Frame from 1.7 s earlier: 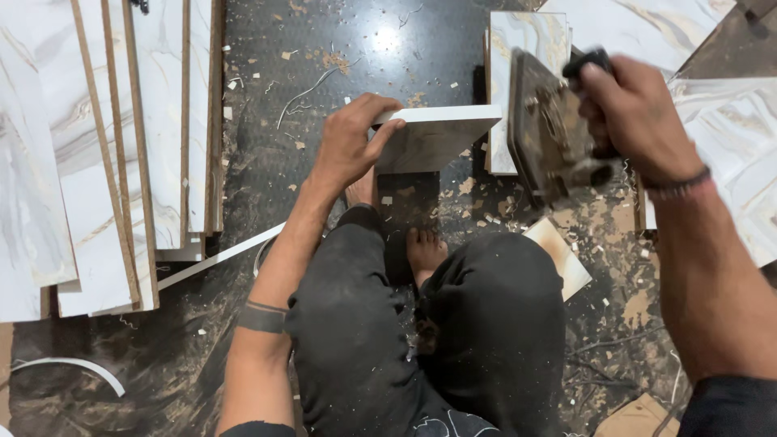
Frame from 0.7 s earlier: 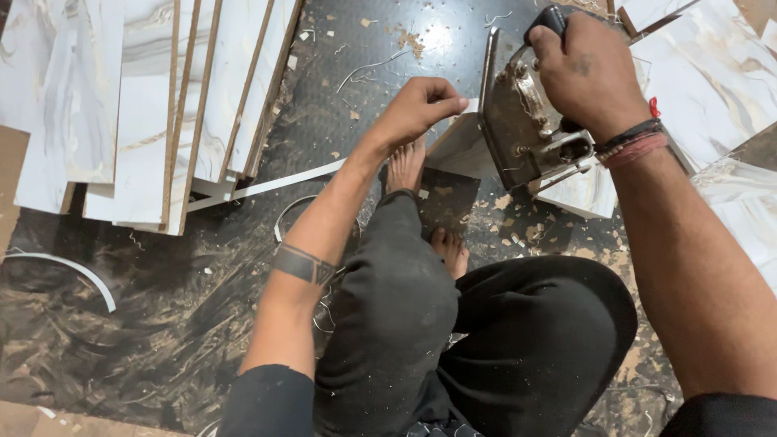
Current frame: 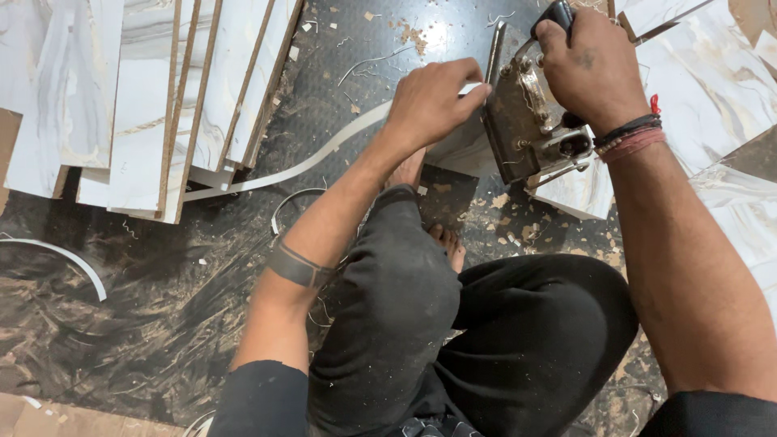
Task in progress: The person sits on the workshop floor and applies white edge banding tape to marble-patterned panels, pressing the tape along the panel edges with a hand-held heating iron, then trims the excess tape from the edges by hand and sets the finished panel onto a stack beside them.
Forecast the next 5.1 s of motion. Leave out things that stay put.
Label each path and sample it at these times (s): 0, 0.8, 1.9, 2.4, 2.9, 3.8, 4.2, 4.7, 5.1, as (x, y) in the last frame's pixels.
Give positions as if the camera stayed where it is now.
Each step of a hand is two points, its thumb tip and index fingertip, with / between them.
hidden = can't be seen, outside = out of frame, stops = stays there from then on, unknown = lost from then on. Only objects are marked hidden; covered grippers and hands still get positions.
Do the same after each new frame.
metal iron with black handle: (532, 103) (526, 114) (514, 103) (500, 107) (539, 114) (603, 126) (572, 273) (562, 289) (562, 289)
small white marble-patterned panel: (467, 148) (467, 148) (467, 148) (467, 148) (467, 148) (478, 134) (491, 131) (487, 133) (484, 137)
long white edge banding strip: (297, 169) (280, 196) (252, 204) (266, 182) stops
left hand: (482, 90)/(469, 84) (468, 113)/(465, 120) (366, 176)/(358, 168) (451, 234)/(458, 243) (426, 355)/(460, 334) (442, 128)/(439, 110) (450, 115)/(451, 94) (445, 112)/(443, 96) (450, 131)/(455, 111)
right hand: (548, 27)/(559, 43) (542, 43)/(555, 38) (524, 33)/(541, 38) (499, 36)/(514, 36) unknown

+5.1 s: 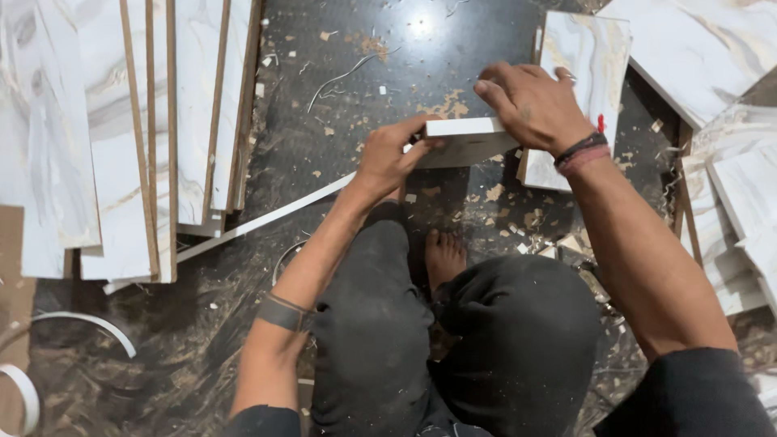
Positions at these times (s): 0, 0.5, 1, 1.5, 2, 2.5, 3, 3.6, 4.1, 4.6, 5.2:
small white marble-patterned panel: (471, 141) (488, 139) (485, 146) (490, 143) (473, 157) (489, 143) (496, 165) (592, 180) (474, 312) (433, 341) (451, 316)
long white edge banding strip: (249, 227) (249, 227) (249, 227) (249, 227) (249, 227) (242, 233) (194, 305) (212, 318) stops
left hand: (436, 140)/(437, 120) (437, 142)/(431, 127) (433, 146)/(434, 126) (436, 133)/(431, 119) (442, 160)/(443, 137) (430, 162)/(427, 132) (310, 286)/(306, 283) (211, 138)/(223, 113) (460, 260)/(453, 252) (411, 296)/(401, 270) (421, 285)/(399, 263)
right hand: (476, 79)/(481, 74) (393, 94)/(402, 68) (343, 145)/(338, 76) (533, 152)/(544, 129) (445, 189)/(439, 90) (459, 161)/(429, 114) (525, 148)/(511, 134) (665, 189)/(711, 173) (546, 306)/(542, 302) (490, 281)/(505, 261) (475, 298)/(479, 280)

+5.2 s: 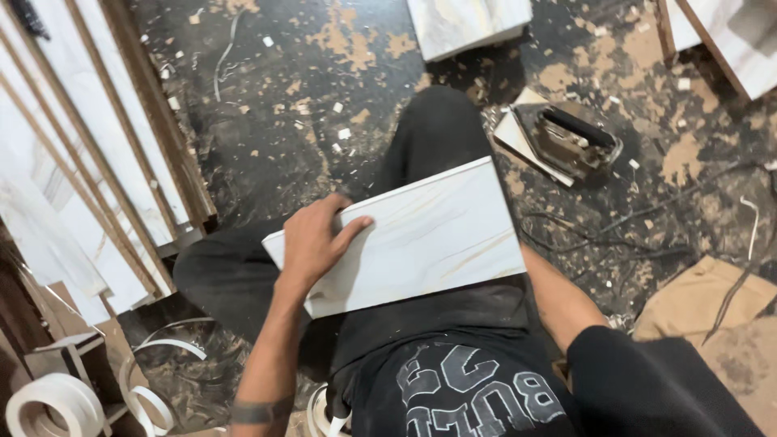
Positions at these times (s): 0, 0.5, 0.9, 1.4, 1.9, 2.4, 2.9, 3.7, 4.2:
small white marble-patterned panel: (401, 238) (407, 190) (424, 187) (423, 189) (418, 181) (428, 195) (423, 191) (433, 227) (435, 223)
flat slotted metal blade: hidden (576, 221) (563, 224) (560, 212) (603, 194) (603, 226) (615, 196) (602, 233) (618, 215)
left hand: (369, 220)/(346, 208) (380, 164)/(357, 162) (402, 166)/(378, 156) (408, 176)/(385, 154) (412, 166)/(391, 138) (426, 179)/(404, 152) (430, 175)/(403, 145) (454, 204)/(428, 178) (475, 201)/(452, 164)
right hand: (470, 204)/(469, 184) (583, 189)/(579, 182) (573, 194)/(569, 185) (565, 177)/(561, 168) (563, 165)/(559, 158) (574, 196)/(570, 188) (563, 166)/(560, 159) (566, 196)/(567, 194) (561, 174)/(562, 171)

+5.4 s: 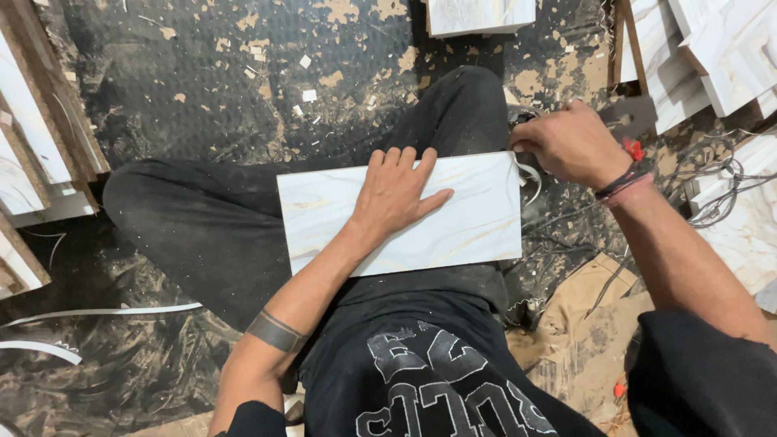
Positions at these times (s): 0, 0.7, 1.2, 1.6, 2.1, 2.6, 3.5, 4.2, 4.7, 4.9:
small white marble-patterned panel: (401, 215) (412, 208) (417, 200) (426, 197) (449, 206) (455, 205) (443, 203) (454, 217) (456, 212) (455, 211)
flat slotted metal blade: (601, 125) (610, 197) (461, 77) (438, 66) (461, 78) (466, 65) (447, 15) (395, 48) (441, 68) (486, 107)
left hand: (449, 192)/(429, 154) (332, 197)/(306, 150) (340, 182)/(312, 130) (349, 185)/(318, 136) (380, 186)/(350, 133) (389, 185)/(360, 131) (384, 199)/(360, 164) (393, 187)/(370, 152) (378, 179)/(372, 159) (361, 166)/(375, 165)
right hand: (525, 145)/(516, 140) (544, 198)/(540, 191) (400, 112)/(394, 117) (370, 99)/(369, 99) (392, 101)/(391, 99) (398, 97)/(395, 91) (405, 78)/(400, 82) (373, 140)/(359, 140) (434, 43)/(425, 44) (478, 79)/(469, 89)

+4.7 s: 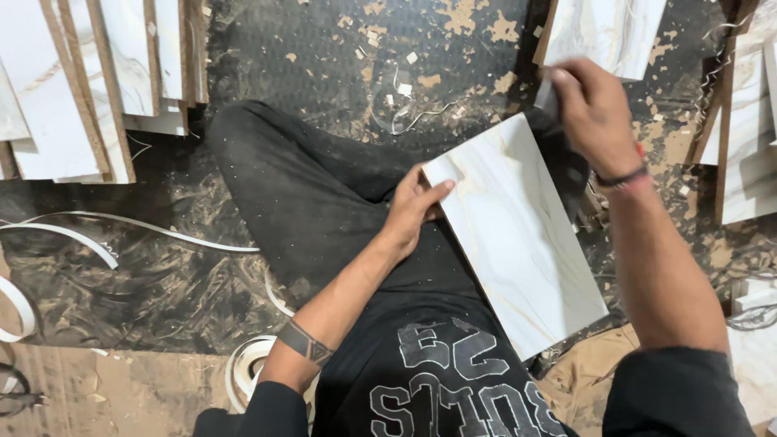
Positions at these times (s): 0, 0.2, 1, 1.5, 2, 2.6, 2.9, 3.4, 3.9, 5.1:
small white marble-patterned panel: (516, 237) (513, 237) outside outside outside outside outside outside outside (185, 38)
flat slotted metal blade: (550, 100) (572, 149) (620, 122) (587, 121) (597, 146) (582, 123) (585, 126) (584, 128) (583, 128) (644, 134)
small marble-patterned panel with grey and gold veins: (605, 33) (605, 33) (605, 33) (605, 33) (605, 33) (605, 33) (605, 33) (605, 33) (605, 33) outside
bunch of long marble-patterned boards: (55, 97) (55, 97) (55, 97) (55, 97) (55, 97) (55, 97) (55, 97) outside outside outside
left hand: (453, 184)/(450, 165) (441, 167)/(450, 171) (304, 80)/(306, 72) (256, 33)/(247, 37) (262, 9)/(269, 15) (205, 25)/(210, 14) (143, 35)/(166, 40) (65, 57)/(96, 67) (78, 54)/(126, 91) (364, 112)/(364, 106)
right hand: (553, 75)/(542, 74) (574, 121)/(560, 128) (631, 79)/(610, 93) (596, 77)/(573, 88) (602, 77)/(575, 86) (602, 77)/(574, 90) (605, 81)/(577, 94) (604, 87)/(576, 102) (603, 86)/(576, 103) (653, 94)/(647, 100)

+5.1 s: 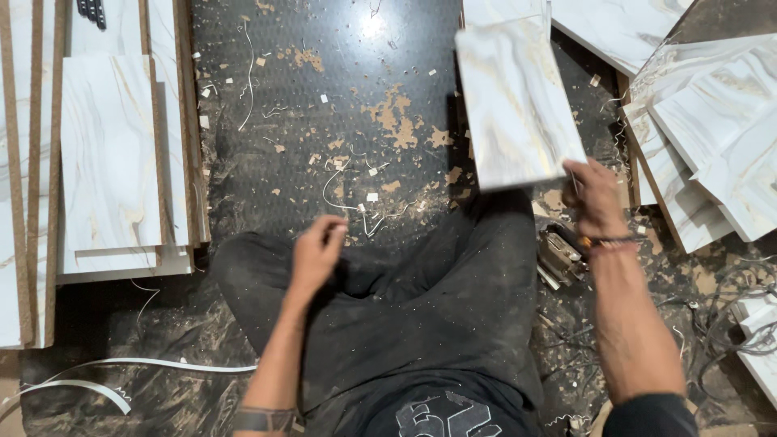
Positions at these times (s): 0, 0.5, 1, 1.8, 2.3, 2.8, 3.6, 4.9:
flat slotted metal blade: (575, 194) (596, 277) (581, 325) (628, 277) (575, 320) (573, 279) (580, 315) (626, 284)
small marble-patterned panel with grey and gold veins: (520, 103) (487, 282) (456, 280) (454, 269) (444, 285) (443, 265) (444, 283) (447, 292)
left hand: (340, 225)/(339, 220) (461, 258)/(447, 229) (427, 272)/(408, 251) (433, 268)/(417, 233) (440, 271)/(413, 254) (441, 256)/(409, 243) (441, 271)/(423, 234) (455, 277)/(455, 236)
right hand: (569, 163)/(567, 169) (571, 221)/(561, 226) (586, 294)/(585, 285) (564, 255)/(562, 250) (561, 294)/(560, 288) (557, 249)/(556, 247) (564, 281)/(559, 275) (563, 265)/(558, 262)

